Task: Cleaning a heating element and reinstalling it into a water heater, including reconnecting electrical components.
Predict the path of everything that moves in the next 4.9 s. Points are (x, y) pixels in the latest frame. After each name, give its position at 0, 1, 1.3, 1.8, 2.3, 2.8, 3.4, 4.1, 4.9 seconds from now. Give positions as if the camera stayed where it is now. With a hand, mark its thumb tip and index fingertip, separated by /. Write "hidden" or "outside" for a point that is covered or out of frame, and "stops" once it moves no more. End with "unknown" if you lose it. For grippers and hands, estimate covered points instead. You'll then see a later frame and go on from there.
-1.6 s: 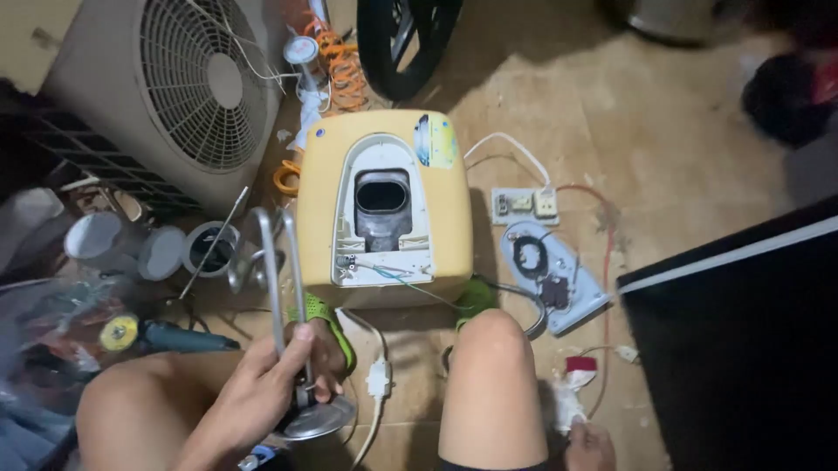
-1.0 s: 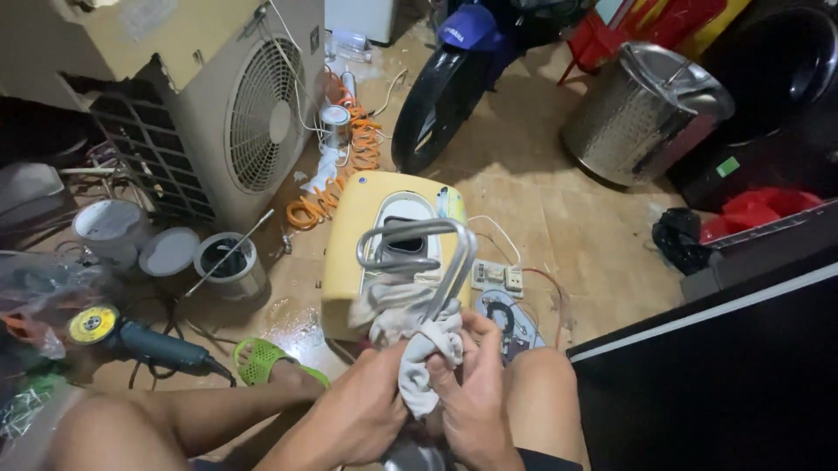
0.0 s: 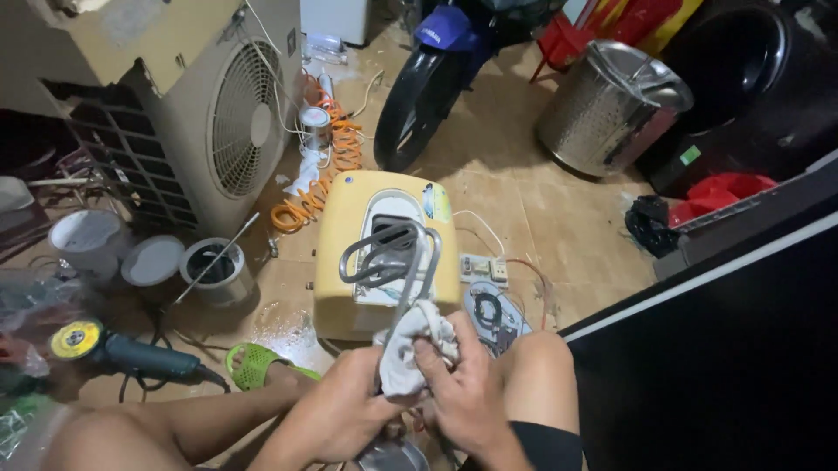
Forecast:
metal heating element with oval flange: (409, 298) (349, 391) (365, 349) (334, 363) (351, 352) (346, 380) (320, 383) (363, 424) (423, 366)
white rag with red trim: (416, 348) (371, 328) (388, 367) (534, 333) (404, 357) (417, 359) (426, 403) (421, 395) (486, 426)
left hand: (398, 405)/(407, 390) (325, 278)/(362, 292) (350, 268)/(372, 290) (316, 276)/(349, 309) (349, 303)/(374, 341) (345, 328)/(373, 367) (304, 306)/(343, 370) (375, 428)/(341, 419) (403, 338)/(406, 359)
right hand: (428, 346)/(428, 325) (348, 361)/(360, 342) (372, 377)/(371, 351) (550, 342)/(553, 332) (399, 374)/(409, 327) (405, 385)/(407, 351) (414, 436)/(406, 397) (428, 393)/(405, 378) (477, 430)/(480, 404)

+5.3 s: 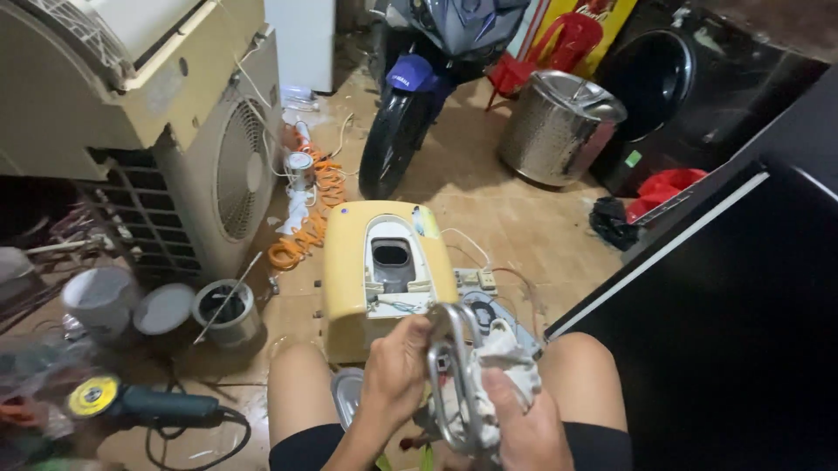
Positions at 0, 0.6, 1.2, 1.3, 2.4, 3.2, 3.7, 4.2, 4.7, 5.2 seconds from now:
metal heating element with oval flange: (437, 353) (405, 385) (432, 352) (411, 366) (431, 393) (424, 364) (453, 361) (476, 333) (473, 337) (452, 339)
white rag with red trim: (495, 377) (502, 334) (499, 327) (455, 331) (445, 381) (459, 400) (482, 340) (508, 334) (503, 323) (519, 325)
left hand: (420, 324)/(436, 340) (386, 334)/(423, 368) (432, 331)/(451, 377) (445, 363)/(454, 388) (410, 307)/(445, 318) (389, 278)/(416, 300) (438, 290)/(473, 298) (504, 417)/(460, 353) (490, 409)/(458, 355) (437, 380)/(398, 326)
right hand: (497, 380)/(488, 370) (517, 339)/(498, 324) (473, 368)/(482, 322) (461, 352)/(464, 318) (444, 383)/(427, 372) (466, 428)/(451, 399) (482, 366)/(470, 362) (497, 334)/(484, 320) (480, 323)/(473, 309) (495, 334)/(487, 322)

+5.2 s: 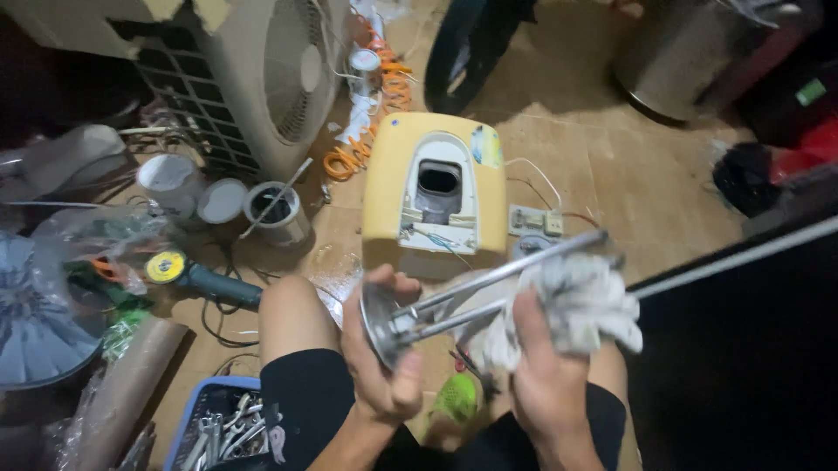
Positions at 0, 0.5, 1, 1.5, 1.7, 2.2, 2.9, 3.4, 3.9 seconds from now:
metal heating element with oval flange: (465, 298) (408, 340) (423, 367) (378, 348) (427, 369) (277, 276) (338, 288) (424, 332) (420, 351)
white rag with red trim: (563, 307) (696, 291) (492, 297) (555, 306) (484, 283) (518, 304) (482, 339) (475, 381) (567, 289)
left hand: (420, 343)/(396, 264) (402, 285)/(419, 256) (420, 268)/(467, 297) (401, 258)/(459, 287) (419, 271)/(456, 301) (367, 221)/(421, 229) (374, 227)/(425, 233) (384, 247)/(427, 262) (420, 257)/(460, 273)
right hand: (527, 308)/(525, 291) (628, 347)/(643, 298) (455, 334)/(467, 291) (545, 319)/(571, 307) (462, 322)/(463, 301) (508, 318)/(500, 308) (487, 360)/(494, 330) (490, 399)/(475, 364) (585, 312)/(564, 284)

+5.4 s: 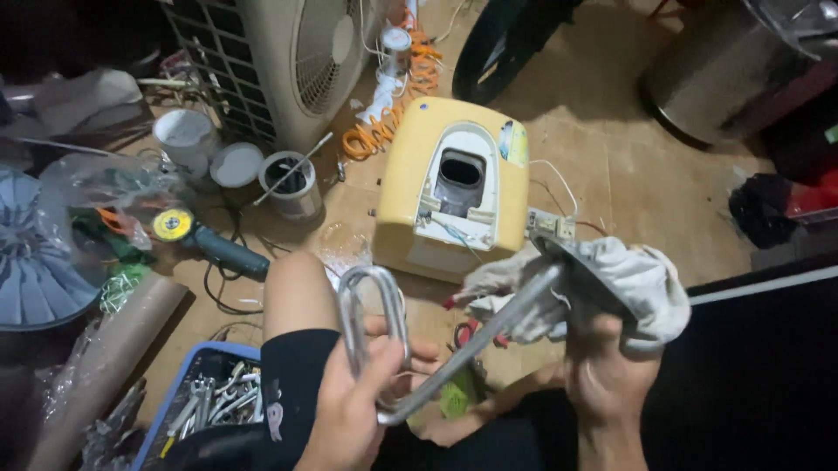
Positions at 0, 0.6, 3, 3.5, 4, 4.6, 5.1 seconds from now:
metal heating element with oval flange: (458, 351) (432, 382) (444, 419) (439, 407) (466, 343) (447, 362) (448, 366)
white rag with red trim: (615, 288) (586, 335) hidden hidden (585, 365) (605, 387) (613, 388)
left hand: (388, 345)/(398, 326) (362, 393)/(357, 326) (387, 360)/(411, 369) (410, 323)/(428, 324) (415, 383)/(438, 336) (408, 370)/(443, 327) (398, 348)/(438, 331)
right hand: (610, 312)/(624, 263) (574, 369)/(565, 340) unknown

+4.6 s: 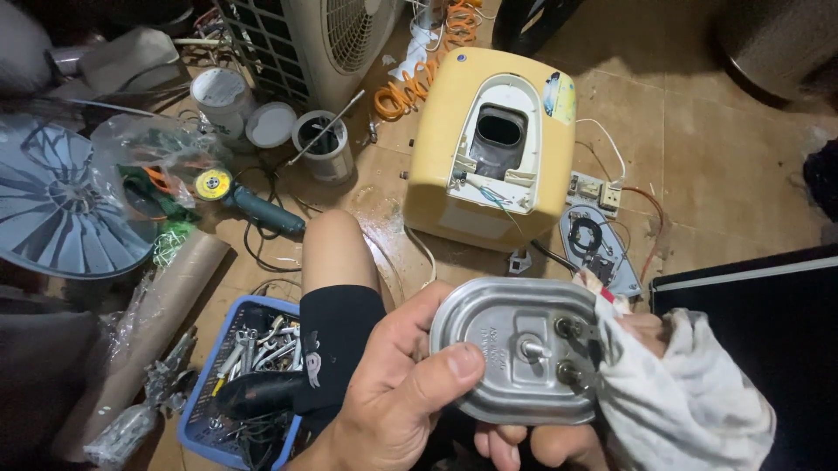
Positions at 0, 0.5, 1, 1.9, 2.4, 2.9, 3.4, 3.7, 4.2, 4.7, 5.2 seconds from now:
metal heating element with oval flange: (513, 351) (514, 355) (513, 316) (504, 341) (467, 331) (449, 314) (463, 320) (414, 312) (470, 408) outside outside
white rag with red trim: (681, 392) (686, 392) (635, 390) (677, 367) (648, 367) (652, 332) (656, 298) (632, 268) (782, 321) outside (719, 355)
left hand: (473, 356)/(508, 312) (461, 331)/(502, 316) (456, 317)/(507, 292) (450, 302)/(501, 317) (435, 285)/(483, 307) (425, 266)/(481, 271) (440, 272)/(493, 282) (372, 268)/(430, 258) (431, 335)/(478, 364) (464, 413)/(513, 446) (488, 387)/(537, 416)
right hand: (549, 438)/(510, 393) (624, 362)/(576, 336) (566, 368)/(545, 316) (707, 322)/(675, 326) (650, 379)/(566, 298) unknown

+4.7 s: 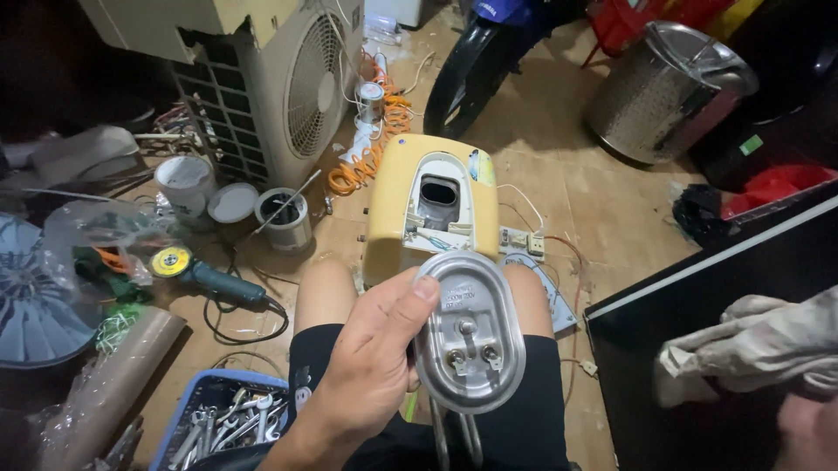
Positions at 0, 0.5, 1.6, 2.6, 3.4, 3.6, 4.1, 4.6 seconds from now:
metal heating element with oval flange: (467, 343) (477, 322) (474, 311) (482, 265) (453, 132) (441, 98) (449, 101) (455, 114)
white rag with red trim: (753, 351) (652, 342) (558, 407) (558, 407) (558, 407) hidden hidden hidden
left hand: (430, 287)/(463, 306) (442, 271)/(475, 289) (445, 265)/(468, 287) (470, 249)/(481, 256) (434, 126)/(450, 126) (427, 95)/(440, 99) (445, 93)/(448, 94) (457, 101)/(453, 107)
right hand: outside/(812, 301) (708, 324)/(695, 324) (640, 355)/(630, 365) (479, 311)/(488, 264) (451, 155)/(465, 133) (440, 116)/(454, 102) (461, 120)/(463, 95) (469, 129)/(466, 111)

